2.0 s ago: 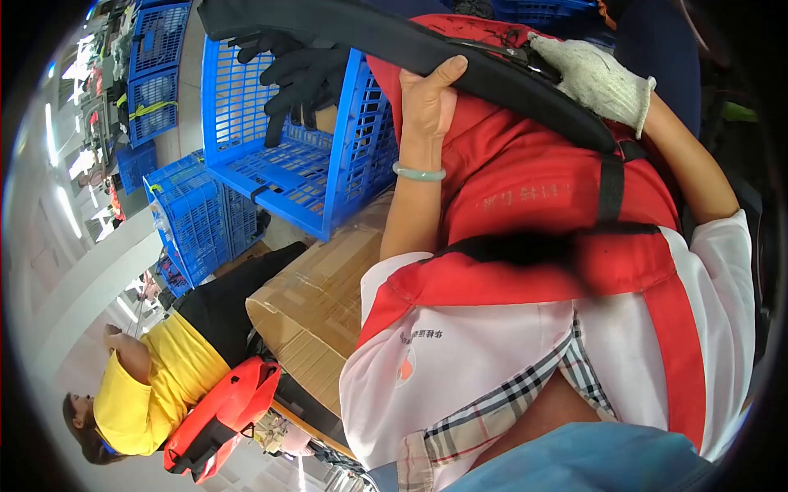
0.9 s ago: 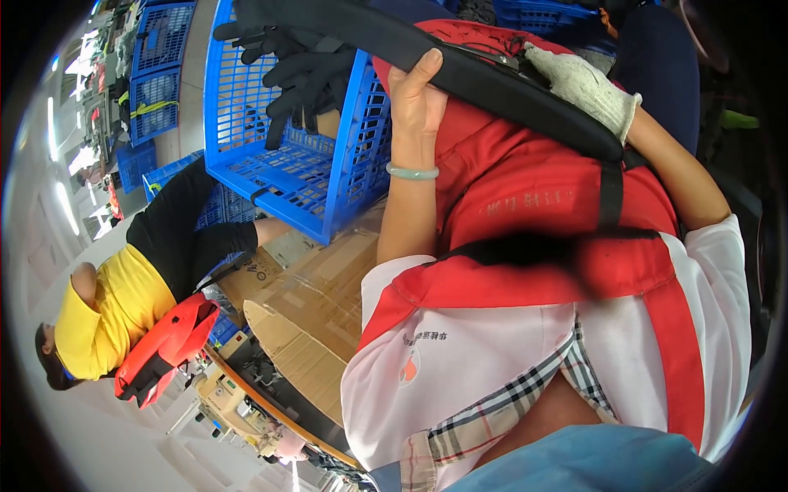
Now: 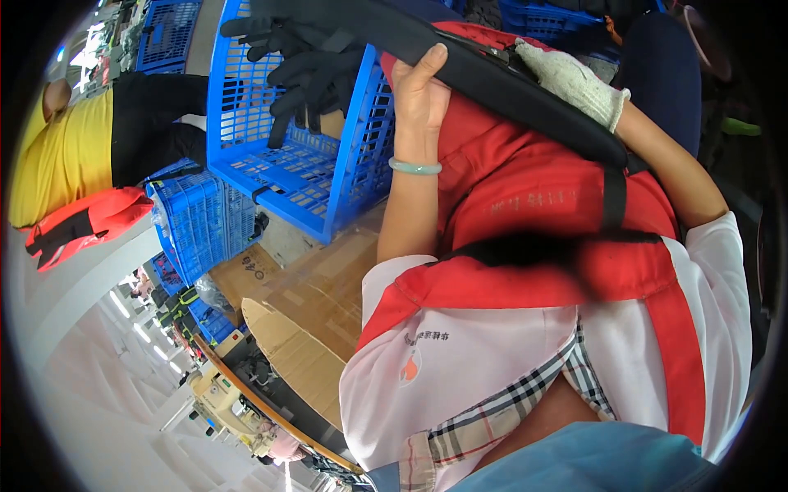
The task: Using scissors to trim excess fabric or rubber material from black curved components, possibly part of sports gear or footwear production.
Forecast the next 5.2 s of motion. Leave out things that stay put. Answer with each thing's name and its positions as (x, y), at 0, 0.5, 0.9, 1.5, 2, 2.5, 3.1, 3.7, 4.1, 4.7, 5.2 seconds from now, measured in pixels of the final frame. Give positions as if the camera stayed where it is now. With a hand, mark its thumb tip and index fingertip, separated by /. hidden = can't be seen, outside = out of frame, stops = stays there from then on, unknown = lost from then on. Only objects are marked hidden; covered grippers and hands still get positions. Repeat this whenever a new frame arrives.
black curved padded strap: (441, 59) (440, 61) (442, 62) (441, 61) (465, 34) (505, 5) (510, 5) outside hidden hidden hidden
black-handled scissors: (507, 57) (505, 57) (504, 61) (496, 57) (541, 66) outside outside hidden outside outside outside
left hand: (439, 48)/(432, 33) (439, 54)/(426, 37) (446, 58)/(431, 38) (433, 51)/(416, 33) (371, 28)/(381, 11) (531, 19)/(530, 7) (514, 31)/(517, 18) (396, 68)/(390, 63) (329, 48)/(327, 47) (335, 62)/(332, 60) (447, 230)/(444, 227)
right hand: (528, 68)/(514, 47) (528, 74)/(509, 47) (525, 74)/(506, 54) (513, 75)/(496, 51) (536, 25)/(513, 39) outside outside unknown

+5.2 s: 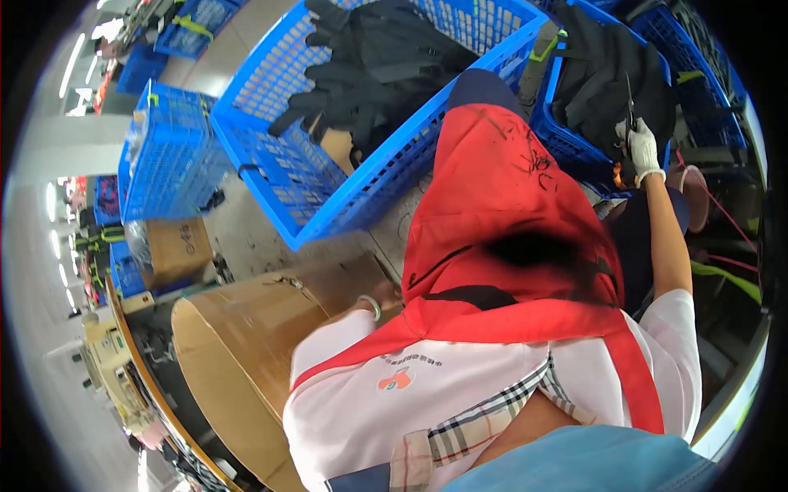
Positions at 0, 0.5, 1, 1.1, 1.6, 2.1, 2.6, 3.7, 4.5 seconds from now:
black curved padded strap: hidden hidden (422, 115) (423, 102) (406, 68) (506, 104) (529, 92) (531, 105) (499, 97)
black-handled scissors: (632, 113) (618, 129) (599, 133) (600, 129) (596, 124) hidden hidden (600, 160) (576, 189)
left hand: (404, 283)/(401, 280) (407, 117)/(409, 117) (438, 107)/(439, 114) (438, 106)/(437, 110) (403, 73)/(408, 72) (535, 191)/(541, 167) (552, 159)/(556, 142) (548, 144)/(549, 122) (533, 158)/(532, 129)
right hand: (620, 126)/(622, 127) (611, 138)/(619, 127) (597, 136)/(601, 128) (598, 134)/(602, 128) (595, 135)/(603, 128) (557, 173)/(558, 149) (590, 168)/(582, 158) (579, 175)/(574, 164) (568, 229)/(583, 188)

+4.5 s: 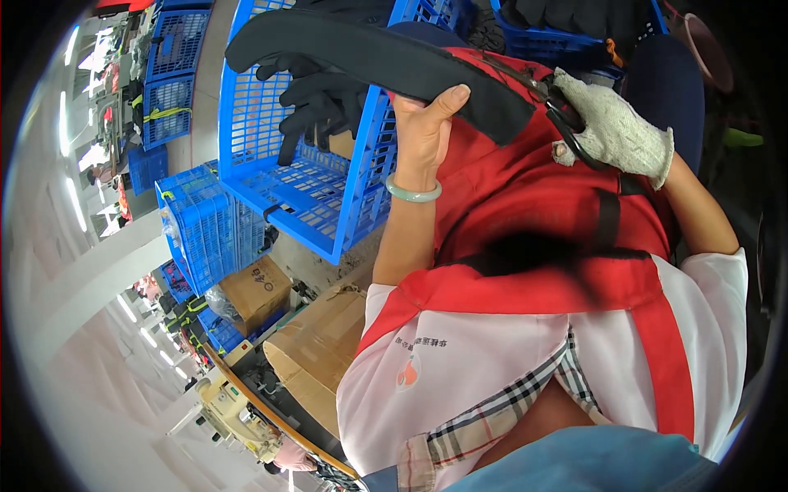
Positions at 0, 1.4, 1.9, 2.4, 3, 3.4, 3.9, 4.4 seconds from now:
black-handled scissors: (544, 96) (517, 101) (520, 103) (511, 90) (513, 89) (528, 87) (516, 97) (510, 92)
left hand: (465, 94)/(444, 64) (468, 95)/(457, 75) (441, 86)/(435, 69) (452, 88)/(441, 69) (468, 95)/(455, 71) (433, 78)/(425, 59) (450, 90)/(439, 68) (446, 90)/(431, 70)
right hand: (554, 149)/(554, 89) (523, 155)/(526, 94) (538, 159)/(526, 84) (527, 130)/(517, 81) (528, 119)/(521, 74) (524, 110)/(528, 92) (530, 144)/(527, 83) (534, 117)/(519, 72)

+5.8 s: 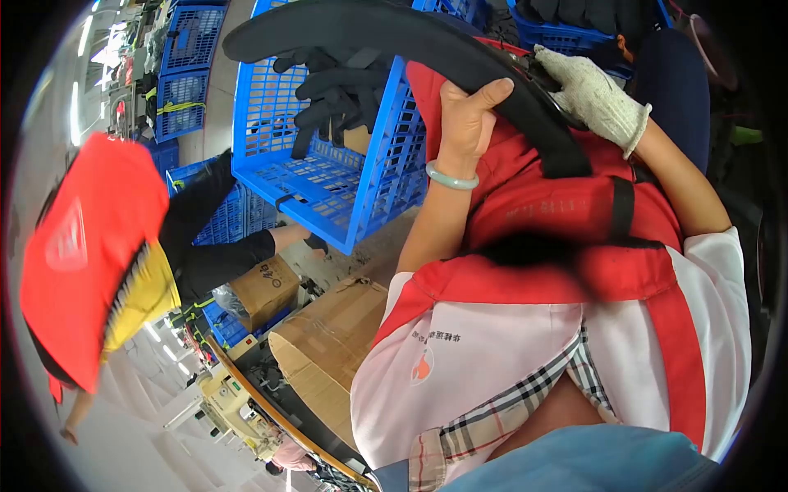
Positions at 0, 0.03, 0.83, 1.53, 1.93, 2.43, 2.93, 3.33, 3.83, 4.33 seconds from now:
black curved padded strap: (425, 42) (424, 43) (411, 52) (409, 50) (403, 44) (406, 40) (401, 32) (404, 21) (492, 129) (509, 134)
black-handled scissors: (532, 74) (531, 73) (510, 79) (508, 74) (502, 60) (505, 60) (501, 48) (503, 35) (560, 13) (568, 21)
left hand: (497, 78)/(485, 57) (505, 82)/(493, 61) (438, 57)/(423, 42) (445, 56)/(432, 37) (426, 43)/(408, 22) (434, 41)/(419, 24) (418, 30)/(398, 11) (432, 21)/(415, 2) (505, 160)/(500, 146) (533, 43)/(536, 37)
right hand: (533, 86)/(532, 61) (534, 84)/(533, 61) (519, 126)/(527, 71) (510, 103)/(518, 78) (499, 100)/(510, 46) (498, 98)/(516, 65) (494, 89)/(512, 48) (489, 62)/(503, 50) (525, 40)/(530, 34) (559, 37)/(532, 37)

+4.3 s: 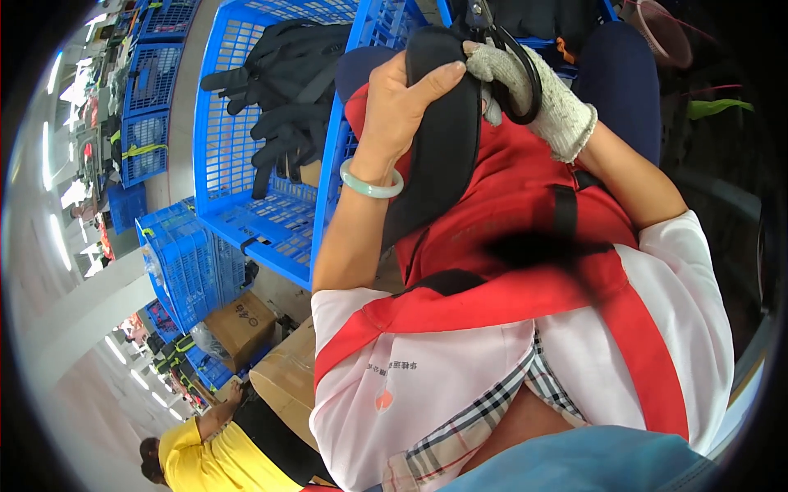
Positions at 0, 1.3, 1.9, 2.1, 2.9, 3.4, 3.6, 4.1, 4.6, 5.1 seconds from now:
black curved padded strap: (441, 166) (432, 170) (442, 179) (444, 184) (443, 191) (448, 192) (449, 193) (456, 195) (462, 183) (378, 112)
black-handled scissors: (492, 39) (511, 81) (529, 88) (535, 93) (536, 100) (552, 102) (561, 100) (569, 87) (501, 74) (543, 26)
left hand: (457, 70)/(461, 63) (442, 77)/(440, 66) (467, 95)/(466, 82) (470, 104)/(468, 90) (469, 108)/(470, 87) (487, 115)/(486, 99) (490, 121)/(490, 98) (515, 132)/(509, 104) (486, 91)/(484, 77) (509, 137)/(504, 115)
right hand: (483, 59)/(458, 63) (507, 123)/(516, 66) (529, 135)/(534, 71) (536, 138)/(547, 96) (538, 145)/(540, 106) (559, 130)/(562, 103) (567, 130)/(566, 96) (582, 137)/(583, 97) (506, 102)/(500, 93) (493, 74)/(480, 50)

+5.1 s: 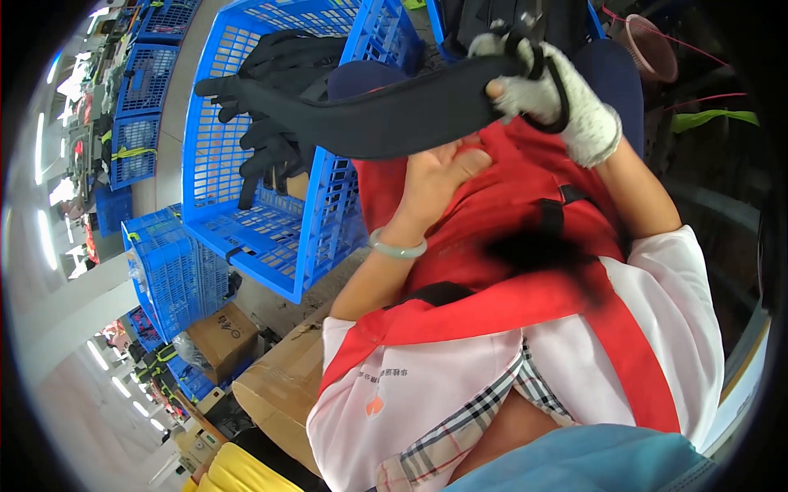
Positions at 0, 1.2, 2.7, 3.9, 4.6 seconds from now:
black curved padded strap: (369, 123) (337, 103) (356, 98) stops
black-handled scissors: (532, 43) (495, 139) (464, 136) (460, 123) (466, 131)
left hand: (495, 150)/(491, 129) (412, 131)/(392, 101) (406, 129)/(395, 109) (396, 120)/(387, 102) (395, 118)/(379, 99)
right hand: (482, 89)/(471, 66) (500, 177)/(506, 151) (471, 185)/(472, 126) (474, 151)/(468, 118) (480, 178)/(481, 125)

